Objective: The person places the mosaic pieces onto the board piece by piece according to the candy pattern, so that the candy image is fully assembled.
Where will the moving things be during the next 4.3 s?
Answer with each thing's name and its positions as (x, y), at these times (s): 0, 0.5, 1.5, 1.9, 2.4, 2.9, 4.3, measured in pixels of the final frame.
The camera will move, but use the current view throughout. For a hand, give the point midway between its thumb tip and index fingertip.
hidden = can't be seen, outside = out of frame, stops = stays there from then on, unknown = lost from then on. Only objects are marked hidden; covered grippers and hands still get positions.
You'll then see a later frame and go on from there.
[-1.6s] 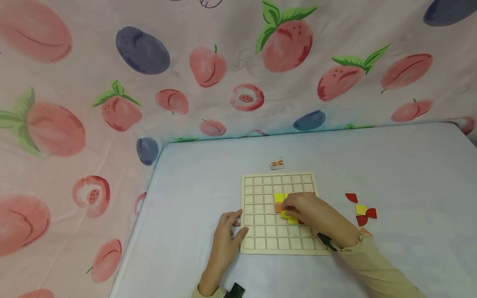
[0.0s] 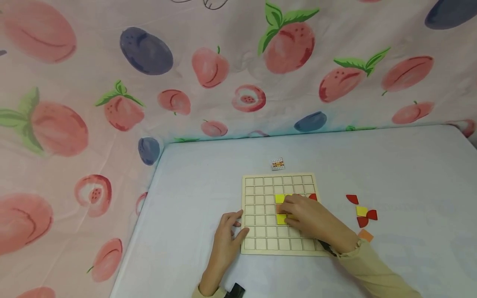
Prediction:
right hand: (284, 217) (303, 217) (342, 211) (351, 211) (358, 215) (361, 214) (360, 230)

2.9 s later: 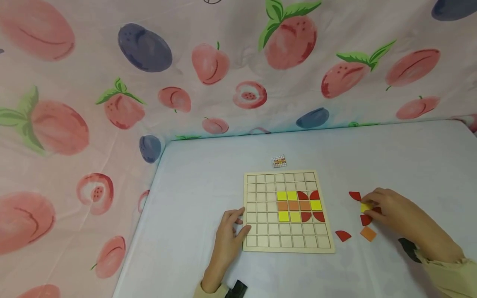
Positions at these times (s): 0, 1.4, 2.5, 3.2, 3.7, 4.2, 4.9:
orange square tile: (368, 233) (367, 225) (326, 204) (302, 204) (287, 203) (276, 205) (272, 206)
right hand: (364, 212) (363, 228) (324, 207) (300, 204) (286, 203) (275, 204) (271, 206)

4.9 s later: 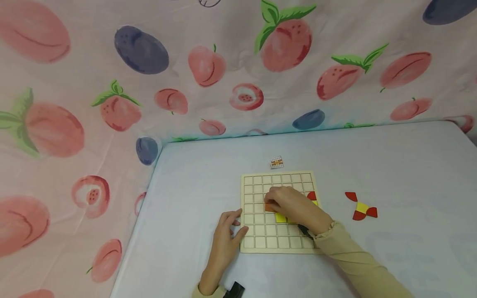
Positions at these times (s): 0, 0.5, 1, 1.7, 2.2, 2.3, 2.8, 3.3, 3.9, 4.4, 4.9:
right hand: (268, 207) (270, 208) (273, 207) (296, 205) (315, 203) (318, 203) (335, 203) (349, 205) (360, 212) stops

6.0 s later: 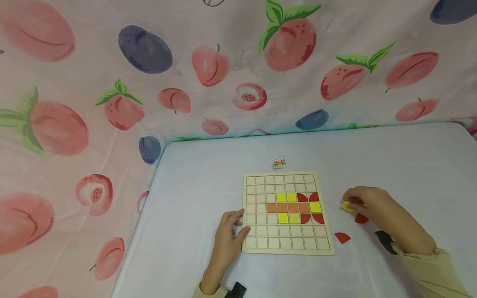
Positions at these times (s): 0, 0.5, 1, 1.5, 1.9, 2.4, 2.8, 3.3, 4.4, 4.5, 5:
yellow square tile: (347, 206) (320, 204) (299, 203) (283, 202) (274, 204) (264, 205) (261, 206) stops
right hand: (345, 208) (318, 205) (299, 205) (283, 203) (273, 203) (262, 203) (258, 205) (258, 207) (264, 204) (265, 205) (281, 210)

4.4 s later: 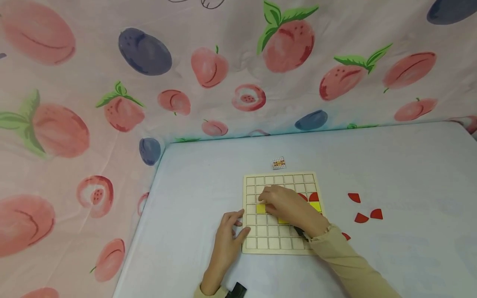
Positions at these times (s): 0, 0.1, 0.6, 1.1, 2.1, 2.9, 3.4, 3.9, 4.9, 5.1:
red quarter-circle tile: (347, 237) (347, 237) (347, 237) (347, 237) (347, 237) (347, 237) (341, 236) (339, 234) (317, 215) (309, 216)
right hand: (264, 205) (265, 206) (281, 210) (297, 213) (327, 220) (339, 238) (340, 242) (338, 241) (314, 221) (311, 218)

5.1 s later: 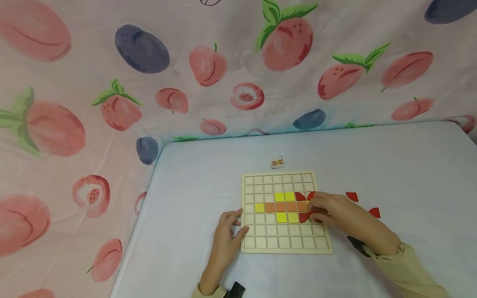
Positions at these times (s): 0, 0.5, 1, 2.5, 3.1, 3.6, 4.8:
red quarter-circle tile: (308, 214) (297, 207) (285, 201) (270, 199) stops
right hand: (310, 217) (298, 211) (285, 204) (268, 197) (268, 199) (267, 198) (308, 196)

